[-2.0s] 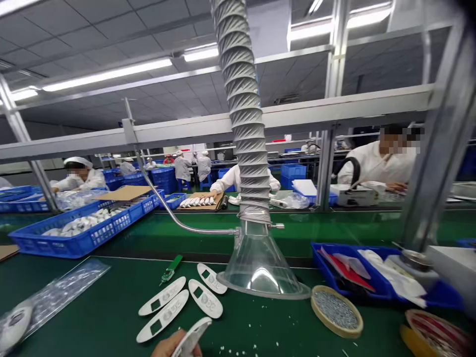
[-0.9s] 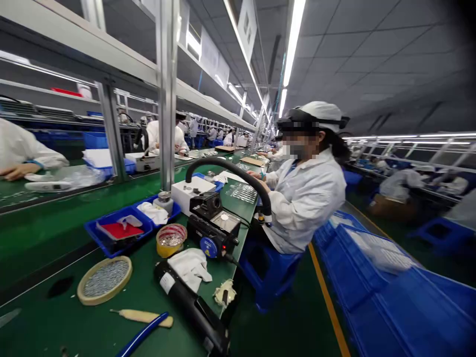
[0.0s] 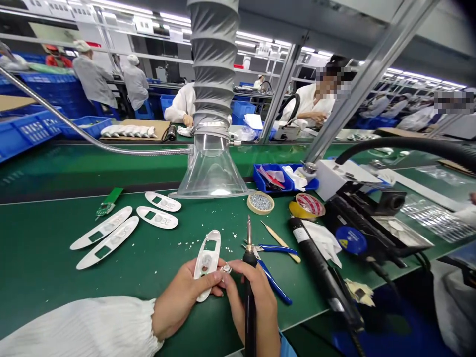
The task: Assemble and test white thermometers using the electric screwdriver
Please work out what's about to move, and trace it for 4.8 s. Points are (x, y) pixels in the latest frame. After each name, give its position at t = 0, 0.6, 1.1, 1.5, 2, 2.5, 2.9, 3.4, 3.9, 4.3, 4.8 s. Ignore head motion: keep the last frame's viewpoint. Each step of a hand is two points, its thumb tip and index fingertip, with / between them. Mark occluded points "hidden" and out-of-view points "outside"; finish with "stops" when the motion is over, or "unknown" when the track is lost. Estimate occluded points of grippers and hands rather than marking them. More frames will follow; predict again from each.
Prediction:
white oval thermometer shell: (207, 264) (209, 265) (219, 269) (222, 270) (220, 270) (221, 268) (221, 264) (220, 262) (219, 259) (216, 258) (199, 244)
black soldering iron: (250, 283) (255, 284) (243, 286) (239, 289) (240, 289) (248, 289) (247, 284) (248, 282) (249, 277) (245, 277) (283, 286)
small white button piece: (226, 269) (230, 269) (219, 281) (219, 279) (217, 276) hidden hidden hidden hidden hidden hidden
left hand: (226, 271)/(226, 266) (218, 268)/(221, 262) (219, 306)/(233, 267) (226, 295)/(234, 269) (223, 281)/(230, 265) (221, 278)/(229, 261) (223, 273)/(230, 259) (225, 268)/(229, 257) (222, 265)/(227, 261) (215, 259)/(220, 256) (200, 246)/(204, 244)
right hand: (229, 275)/(230, 266) (238, 270)/(239, 264) (225, 282)/(225, 276) (225, 283)/(222, 276) (225, 285)/(223, 277) (227, 280)/(235, 265) (224, 275)/(233, 261) (225, 273)/(235, 257) (224, 271)/(236, 254) (221, 270)/(233, 254) (267, 278)/(276, 259)

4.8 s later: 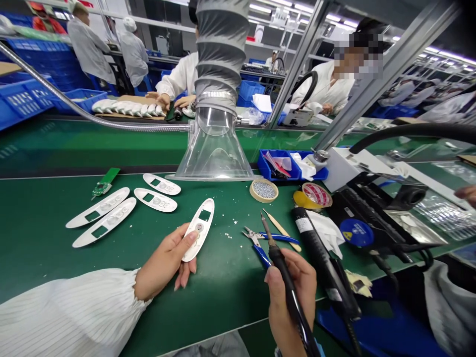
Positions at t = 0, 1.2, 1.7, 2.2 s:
black soldering iron: (285, 277) (281, 262) stops
left hand: (200, 232)/(204, 229) (197, 223)/(200, 217) stops
right hand: (269, 268)/(279, 248) (262, 235)/(251, 242) (264, 233)/(253, 241) (266, 235)/(254, 243)

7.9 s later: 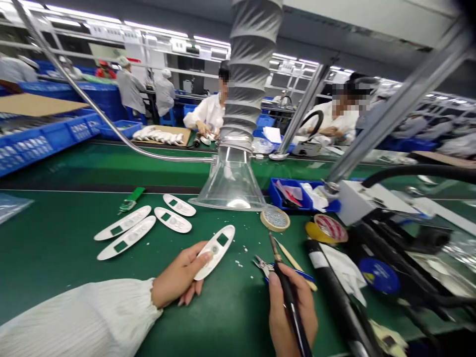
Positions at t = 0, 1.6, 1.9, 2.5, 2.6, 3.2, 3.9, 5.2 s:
white oval thermometer shell: (214, 252) (221, 285) (191, 272) (190, 268) (190, 267) stops
black soldering iron: (287, 293) hidden (270, 304) (267, 278) (264, 276) (279, 277) (300, 284) (244, 300)
left hand: (215, 252)/(215, 244) (221, 255)/(222, 267) (205, 244)/(206, 253) (206, 243)/(207, 251) (208, 242)/(209, 250) (206, 241)/(209, 246) (205, 241)/(208, 240) (206, 244)/(212, 243)

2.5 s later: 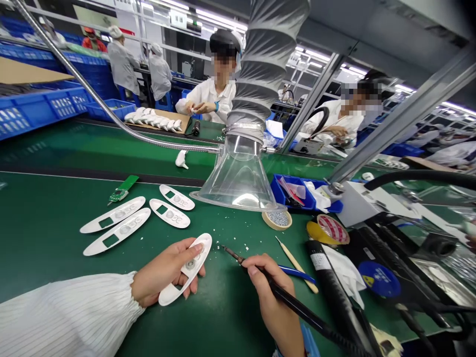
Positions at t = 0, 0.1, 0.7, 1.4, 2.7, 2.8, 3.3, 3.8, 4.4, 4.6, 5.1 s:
black soldering iron: (271, 284) (268, 281) (285, 282) (304, 289) (250, 311) (246, 309) (241, 303) (241, 302) (240, 303) stops
left hand: (206, 242)/(206, 249) (208, 241)/(207, 249) (206, 240)/(208, 244) (205, 240)/(207, 237) (206, 243)/(211, 241) stops
right hand: (251, 264)/(242, 268) (250, 264)/(242, 269) (272, 263)/(262, 264) (289, 263)/(281, 262) (244, 300)/(235, 303) (235, 299)/(225, 301) (229, 292)/(220, 292) (227, 291)/(219, 291) (226, 293)/(219, 290) stops

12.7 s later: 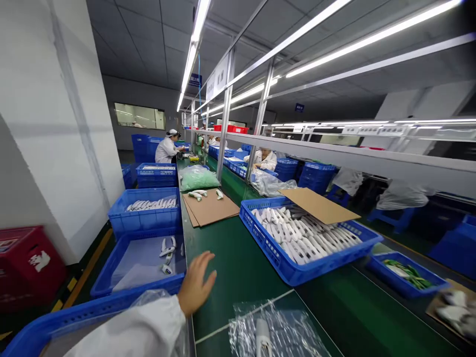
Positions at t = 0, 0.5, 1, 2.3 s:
brown cardboard sheet: (211, 206) (208, 200) (210, 202) (210, 220)
left hand: (213, 272)/(213, 257) (209, 226)/(206, 216) (211, 225)/(209, 217) (187, 207)/(194, 200)

